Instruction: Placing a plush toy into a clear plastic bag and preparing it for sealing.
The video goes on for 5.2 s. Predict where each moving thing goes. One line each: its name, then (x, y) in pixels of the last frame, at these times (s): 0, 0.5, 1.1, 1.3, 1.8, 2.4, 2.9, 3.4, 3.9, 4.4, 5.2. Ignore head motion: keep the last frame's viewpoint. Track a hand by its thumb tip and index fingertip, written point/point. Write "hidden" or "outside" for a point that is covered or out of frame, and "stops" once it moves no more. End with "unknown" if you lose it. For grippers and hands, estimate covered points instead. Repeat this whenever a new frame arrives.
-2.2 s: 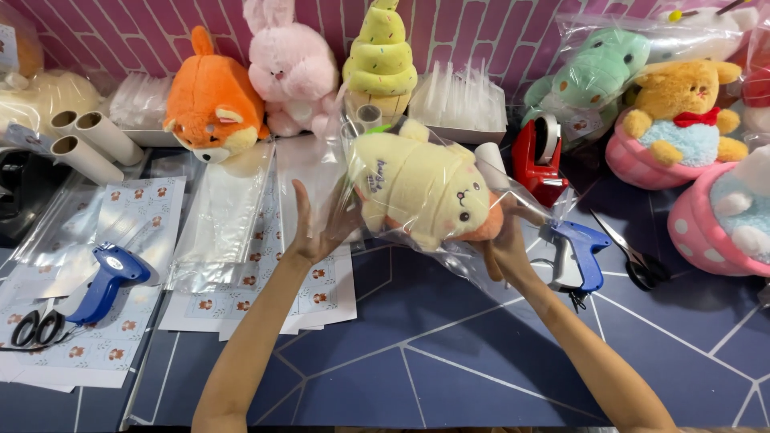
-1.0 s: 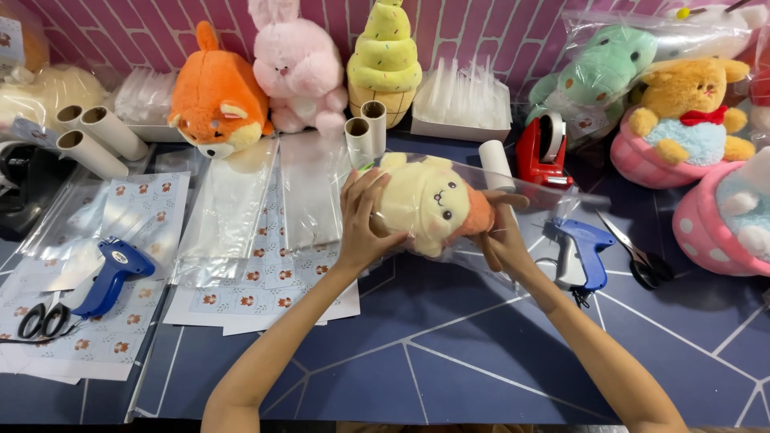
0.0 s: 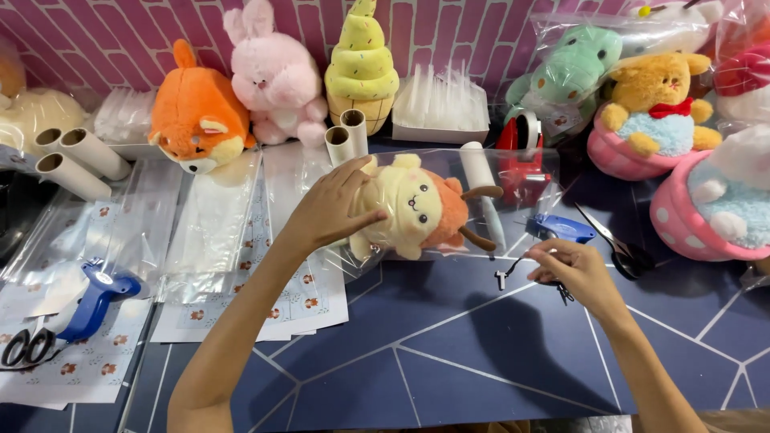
cream and orange snail plush toy: (409, 209) (411, 212) (401, 212) (399, 211) (399, 210) (404, 197) (404, 197) (403, 193) (406, 189) (401, 187) (400, 201)
clear plastic bag: (445, 204) (439, 209) (425, 202) (421, 201) (416, 203) (420, 198) (419, 197) (415, 191) stops
left hand: (392, 217)/(371, 185) (406, 206)/(393, 149) (389, 208)/(376, 165) (386, 210)/(373, 169) (384, 205)/(368, 171) (402, 228)/(383, 161) (404, 229)/(381, 163) (404, 225)/(376, 162) (405, 222)/(377, 161) (406, 220)/(376, 161) (373, 181)/(346, 147)
right hand: (529, 254)/(526, 252) (509, 240)/(493, 237) (463, 219)/(462, 208) (461, 221)/(461, 224) (451, 228)/(455, 227) (459, 209)/(466, 212) (456, 200)/(461, 203) (461, 195)/(463, 197) (451, 196)/(444, 192) (448, 203)/(446, 197) (472, 163)/(463, 166)

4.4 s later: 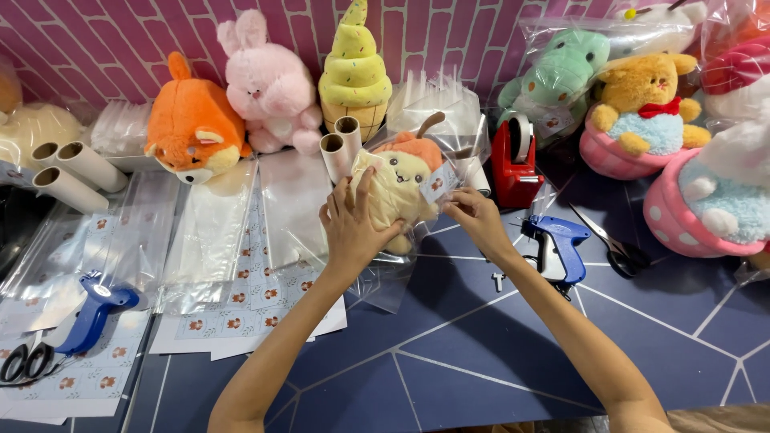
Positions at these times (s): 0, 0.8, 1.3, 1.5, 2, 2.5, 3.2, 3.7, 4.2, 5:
cream and orange snail plush toy: (396, 192) (395, 206) (399, 230) (406, 230) (399, 229) (402, 213) (395, 217) (387, 221) (401, 216) (430, 196)
clear plastic bag: (407, 192) (406, 195) (410, 203) (416, 192) (410, 182) (403, 154) (394, 148) (386, 159) (400, 150) (435, 147)
left hand: (401, 225)/(370, 168) (367, 187)/(340, 154) (392, 156)/(390, 145) (377, 149)/(376, 139) (330, 138)/(333, 133) (340, 157)/(324, 120) (354, 141)/(349, 154) (325, 157)/(333, 161) (343, 152)/(346, 138) (372, 235)/(372, 226)
right hand: (442, 207)/(441, 201) (465, 167)/(456, 170) (470, 154)/(462, 157) (485, 139)/(477, 145) (449, 154)/(441, 162) (456, 127)/(440, 126) (478, 113)/(457, 130) (425, 191)/(419, 167) (451, 173)/(445, 174) (487, 159)/(481, 161)

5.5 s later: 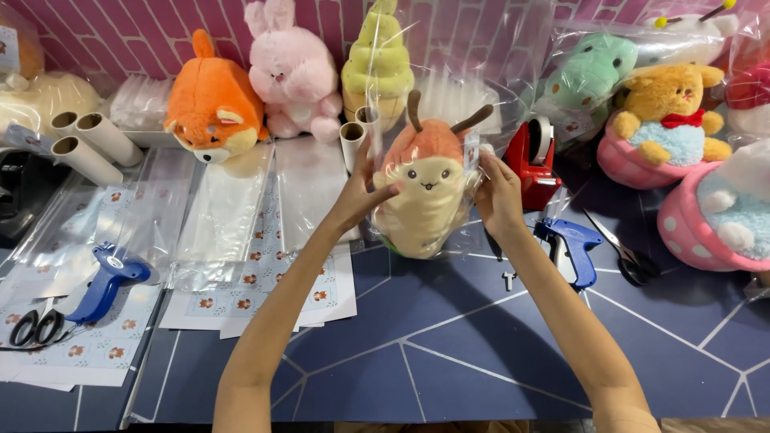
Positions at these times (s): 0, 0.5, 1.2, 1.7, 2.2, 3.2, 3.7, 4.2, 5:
cream and orange snail plush toy: (422, 189) (431, 195) (411, 185) (407, 187) (414, 194) (419, 198) (418, 199) (413, 197) (410, 198)
clear plastic bag: (433, 138) (430, 137) (404, 130) (403, 131) (422, 134) (432, 149) (427, 151) (416, 144) (410, 143)
left hand: (414, 185)/(373, 130) (410, 198)/(366, 141) (409, 182)/(382, 150) (415, 212)/(361, 141) (410, 212)/(356, 138) (430, 216)/(382, 141) (409, 214)/(383, 147) (405, 204)/(368, 148) (397, 217)/(376, 152)
right hand: (484, 154)/(476, 152) (448, 211)/(468, 169) (441, 218)/(445, 175) (454, 205)/(450, 188) (457, 174)/(454, 184) (432, 211)/(438, 195) (436, 204)/(440, 198) (434, 208)/(439, 181) (451, 188)/(453, 188)

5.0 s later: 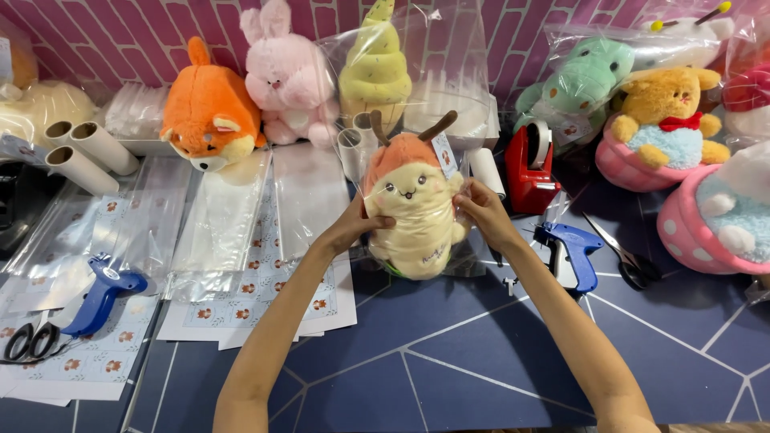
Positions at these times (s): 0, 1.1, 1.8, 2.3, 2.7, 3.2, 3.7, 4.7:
cream and orange snail plush toy: (411, 206) (415, 192) (418, 175) (414, 177) (416, 173) (411, 175) (409, 176) (427, 197)
clear plastic bag: (411, 150) (406, 144) (405, 142) (399, 148) (404, 146) (404, 146) (401, 146) (425, 141)
left hand: (398, 225)/(377, 160) (400, 200)/(384, 169) (400, 224)/(384, 199) (382, 246)/(376, 201) (367, 190)/(350, 178) (376, 131)/(374, 127) (365, 134)/(356, 125) (393, 141)/(376, 117)
right hand: (453, 195)/(455, 195) (445, 212)/(466, 170) (414, 221)/(416, 199) (394, 212)/(389, 195) (392, 209)/(386, 186) (373, 217)/(370, 191) (457, 161)/(481, 134) (470, 158)/(479, 132)

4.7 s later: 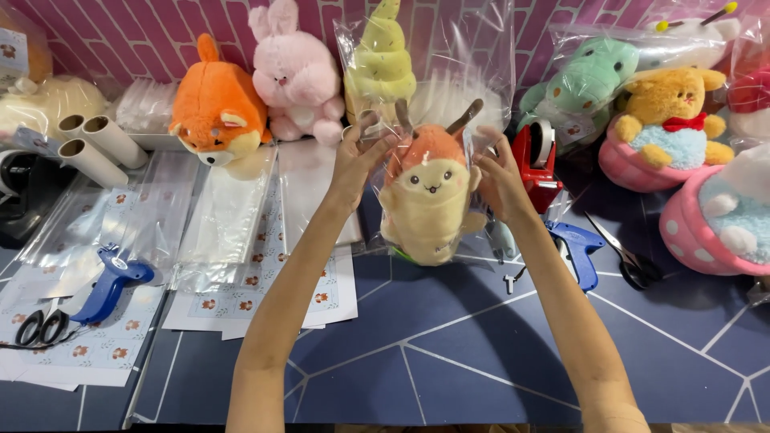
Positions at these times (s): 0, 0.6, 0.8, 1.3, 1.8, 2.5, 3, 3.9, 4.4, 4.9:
cream and orange snail plush toy: (427, 194) (438, 179) (429, 171) (433, 182) (432, 177) (433, 151) (454, 158) stops
clear plastic bag: (426, 138) (435, 123) (437, 117) (439, 122) (435, 117) (441, 98) (464, 121) stops
left hand: (393, 138)/(378, 114) (373, 96)/(368, 101) (370, 88)/(363, 99) (343, 63)/(343, 63) (328, 56)/(324, 61) (325, 30)/(328, 34) (363, 27)/(342, 21) (363, 47)/(362, 21) (366, 46)/(368, 45) (374, 41)/(367, 14)
right hand: (470, 155)/(479, 129) (527, 104)/(525, 111) (526, 109)/(527, 87) (541, 75)/(519, 86) (551, 50)/(541, 65) (565, 37)/(552, 58) (598, 63)/(591, 67) (588, 60)/(592, 46) (589, 51)/(582, 52) (595, 55)/(604, 22)

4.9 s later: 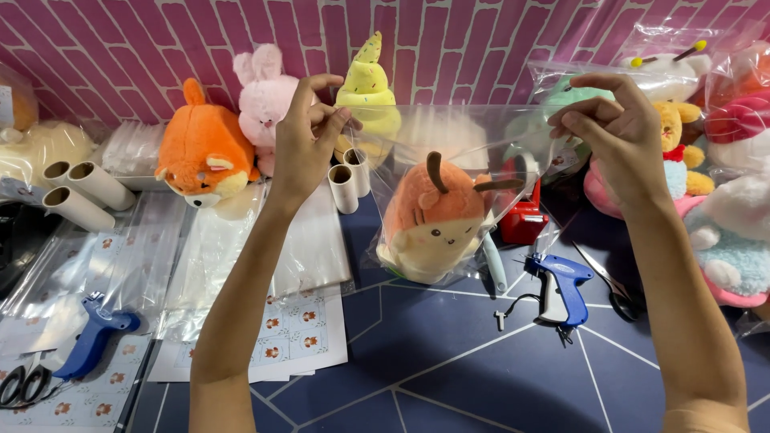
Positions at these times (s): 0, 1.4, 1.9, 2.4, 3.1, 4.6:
cream and orange snail plush toy: (434, 221) (427, 225) (432, 228) (426, 239) (416, 235) (415, 234)
clear plastic bag: (443, 186) (432, 193) (439, 204) (429, 215) (422, 204) (422, 205)
left hand: (349, 110)/(341, 85) (330, 114)/(345, 139) (363, 145)/(358, 133) (362, 149)/(362, 141) (323, 133)/(332, 139) (324, 122)/(303, 92)
right hand: (566, 118)/(572, 88) (541, 137)/(521, 141) (555, 143)/(528, 150) (506, 145)/(482, 166) (525, 132)/(497, 137) (534, 128)/(518, 141)

